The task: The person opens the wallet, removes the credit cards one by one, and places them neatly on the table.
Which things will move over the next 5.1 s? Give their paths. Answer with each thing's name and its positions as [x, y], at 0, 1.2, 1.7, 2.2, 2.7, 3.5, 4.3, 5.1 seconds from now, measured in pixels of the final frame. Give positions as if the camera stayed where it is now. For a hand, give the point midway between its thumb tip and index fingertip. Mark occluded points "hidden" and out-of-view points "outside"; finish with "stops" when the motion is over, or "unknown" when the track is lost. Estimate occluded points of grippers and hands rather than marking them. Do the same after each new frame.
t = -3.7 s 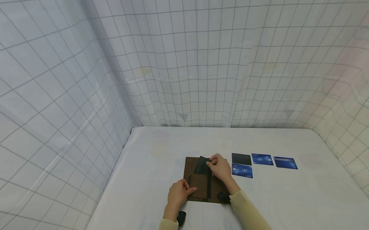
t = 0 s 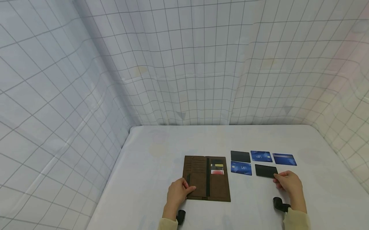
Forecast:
right hand: [271, 176] [271, 178] [262, 172] [224, 164] [218, 164] [217, 164] [217, 162] [216, 161]

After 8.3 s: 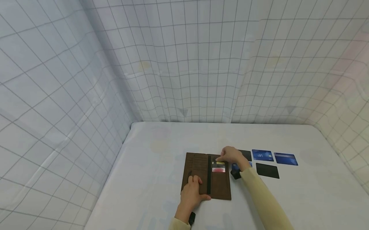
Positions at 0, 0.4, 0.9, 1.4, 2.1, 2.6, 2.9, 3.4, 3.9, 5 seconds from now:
glossy black card: [218, 159] [218, 159] [218, 159] [218, 159] [219, 159] [219, 159] [219, 159] [218, 158] [219, 157] [220, 152]
right hand: [214, 159] [214, 159] [215, 160] [214, 159] [215, 159] [214, 158] [214, 159] [215, 156] [215, 153] [216, 148]

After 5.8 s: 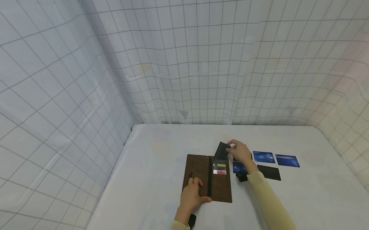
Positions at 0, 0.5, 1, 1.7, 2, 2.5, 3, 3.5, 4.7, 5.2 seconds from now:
glossy black card: [223, 151] [226, 151] [229, 152] [232, 155] [232, 155] [249, 151] [278, 154] [295, 165] [297, 174] [296, 174]
right hand: [221, 146] [227, 148] [231, 153] [234, 156] [235, 156] [251, 153] [281, 157] [299, 169] [302, 178] unknown

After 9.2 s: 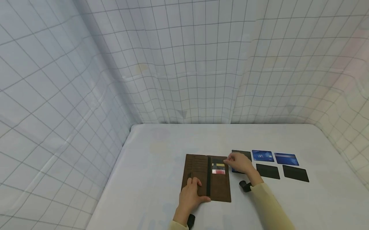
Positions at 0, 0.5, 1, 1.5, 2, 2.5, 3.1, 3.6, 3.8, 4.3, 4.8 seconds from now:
dark gray card with chip: [219, 162] [219, 162] [219, 162] [218, 161] [218, 160] [219, 158] [221, 155] [225, 154] [226, 154] [228, 155] [231, 157]
right hand: [221, 162] [217, 163] [217, 162] [218, 164] [218, 161] [218, 156] [221, 151] [226, 150] [227, 150] [230, 154] [233, 158]

